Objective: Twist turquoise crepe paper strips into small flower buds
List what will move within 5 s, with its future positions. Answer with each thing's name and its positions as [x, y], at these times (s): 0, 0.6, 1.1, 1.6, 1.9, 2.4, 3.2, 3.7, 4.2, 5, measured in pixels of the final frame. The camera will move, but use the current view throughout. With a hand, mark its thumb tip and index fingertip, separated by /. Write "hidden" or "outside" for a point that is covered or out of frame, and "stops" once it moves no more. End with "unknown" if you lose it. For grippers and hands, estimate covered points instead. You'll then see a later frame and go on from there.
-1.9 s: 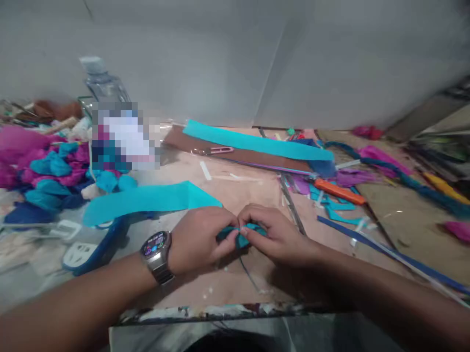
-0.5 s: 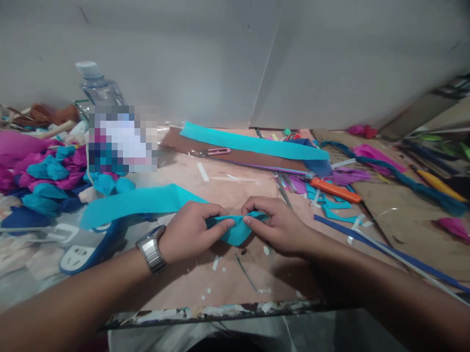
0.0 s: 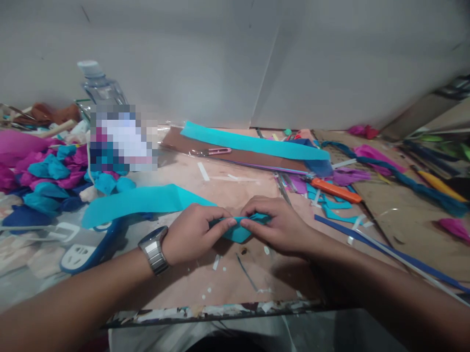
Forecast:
turquoise crepe paper strip: [177, 198] [173, 201] [170, 208] [171, 206] [172, 202] [175, 200] [174, 200] [176, 200] [175, 199] [174, 203]
left hand: [236, 221]/[234, 231] [233, 227]/[235, 234] [226, 229]/[234, 234] [239, 226]/[227, 235] [236, 226]/[229, 234] [232, 226]/[232, 233] [233, 224]/[231, 233] [232, 223]/[230, 232] [234, 222]/[232, 231] [236, 225]/[231, 233]

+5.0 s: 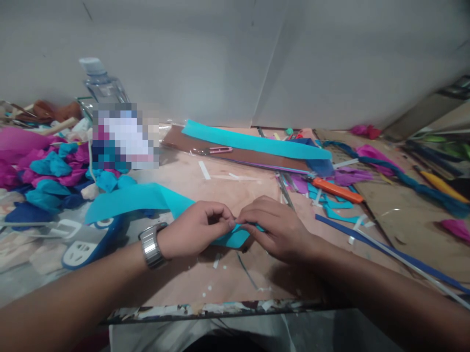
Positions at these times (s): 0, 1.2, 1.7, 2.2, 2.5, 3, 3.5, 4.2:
turquoise crepe paper strip: [175, 201] [183, 196] [184, 195] [183, 196] [185, 194] [184, 193] [166, 194] [164, 203]
left hand: [237, 223]/[232, 231] [234, 223]/[234, 223] [234, 228]/[232, 227] [237, 224]/[235, 227] [238, 228]/[236, 230] [235, 229]/[235, 231] [226, 208]/[222, 211] [243, 233]/[235, 217]
right hand: [244, 225]/[237, 225] [242, 222]/[240, 223] [241, 224]/[238, 228] [241, 222]/[239, 224] [241, 226]/[238, 228] [242, 229]/[241, 230] [257, 206]/[257, 208] [246, 215]/[243, 216]

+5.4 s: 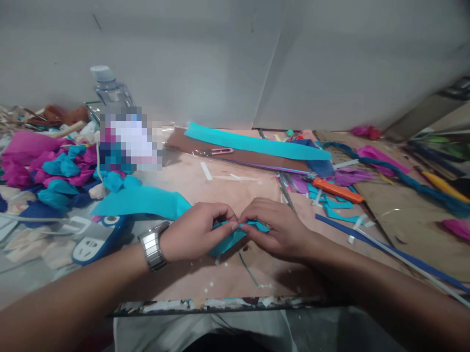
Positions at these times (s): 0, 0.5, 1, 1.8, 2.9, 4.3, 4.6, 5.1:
turquoise crepe paper strip: [175, 204] [174, 204] [175, 204] [180, 202] [183, 201] [168, 198] [158, 197] [155, 195]
left hand: [238, 223]/[235, 230] [237, 230]/[230, 236] [238, 227]/[233, 233] [241, 229]/[234, 229] [237, 227]/[235, 231] [224, 217]/[224, 219] [210, 199]/[214, 204] [206, 193]/[212, 197]
right hand: [243, 227]/[241, 225] [242, 231]/[238, 230] [243, 229]/[239, 228] [246, 227]/[241, 228] [243, 228]/[239, 227] [252, 210]/[251, 212] [260, 197]/[259, 198] [256, 201]/[255, 204]

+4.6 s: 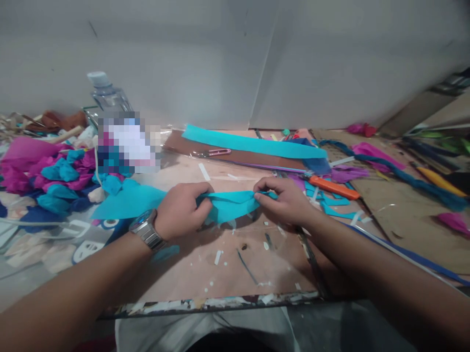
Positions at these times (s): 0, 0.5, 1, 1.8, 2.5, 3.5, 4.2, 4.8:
turquoise crepe paper strip: [156, 198] [153, 197] [169, 206] [155, 199] [154, 202] [167, 209] [165, 212] [160, 210]
left hand: [207, 200]/[212, 204] [204, 194]/[209, 198] [236, 230]/[229, 237] [215, 199]/[211, 209] [225, 206]/[221, 182] [235, 239]/[221, 245] [235, 234]/[222, 244] [213, 238]/[225, 245]
right hand: [257, 196]/[256, 198] [253, 201]/[252, 203] [239, 229]/[237, 231] [264, 194]/[263, 196] [253, 214]/[251, 215] [239, 232]/[239, 236] [238, 228]/[236, 228] [240, 228]/[233, 228]

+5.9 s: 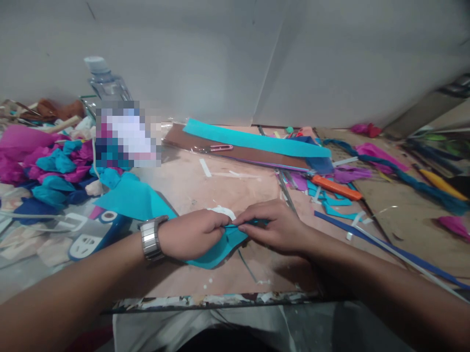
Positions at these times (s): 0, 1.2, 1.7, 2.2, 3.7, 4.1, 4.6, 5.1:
left hand: [222, 232]/[234, 240] [238, 228]/[229, 236] [238, 226]/[228, 234] [239, 221]/[232, 230] [236, 221]/[232, 225] [235, 224]/[231, 227] [237, 234]/[230, 239] [234, 232]/[231, 237]
right hand: [241, 227]/[233, 226] [241, 227]/[233, 225] [238, 229]/[234, 226] [240, 222]/[237, 221] [242, 221]/[238, 221] [241, 222]/[238, 225] [244, 233]/[239, 235] [243, 231]/[239, 233]

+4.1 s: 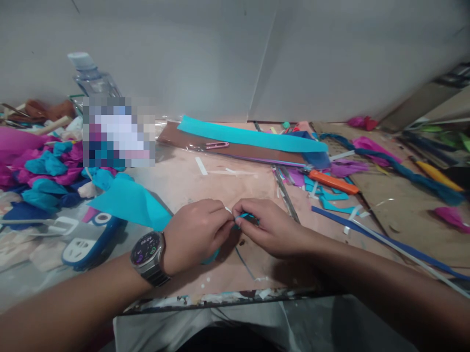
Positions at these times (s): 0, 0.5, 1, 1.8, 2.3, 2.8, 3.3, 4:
turquoise crepe paper strip: [160, 215] [162, 215] [161, 215] [162, 216] [161, 213] [156, 198] [145, 194] [164, 205]
left hand: [231, 222]/[228, 225] [234, 232]/[227, 238] [231, 230]/[228, 236] [233, 233]/[229, 235] [230, 231]/[229, 238] [209, 214]/[214, 219] [206, 197]/[202, 203] [233, 234]/[219, 243]
right hand: [238, 220]/[234, 223] [241, 231]/[236, 233] [239, 230]/[236, 231] [241, 230]/[240, 235] [244, 228]/[242, 231] [247, 213]/[246, 215] [247, 206]/[246, 208] [240, 229]/[237, 230]

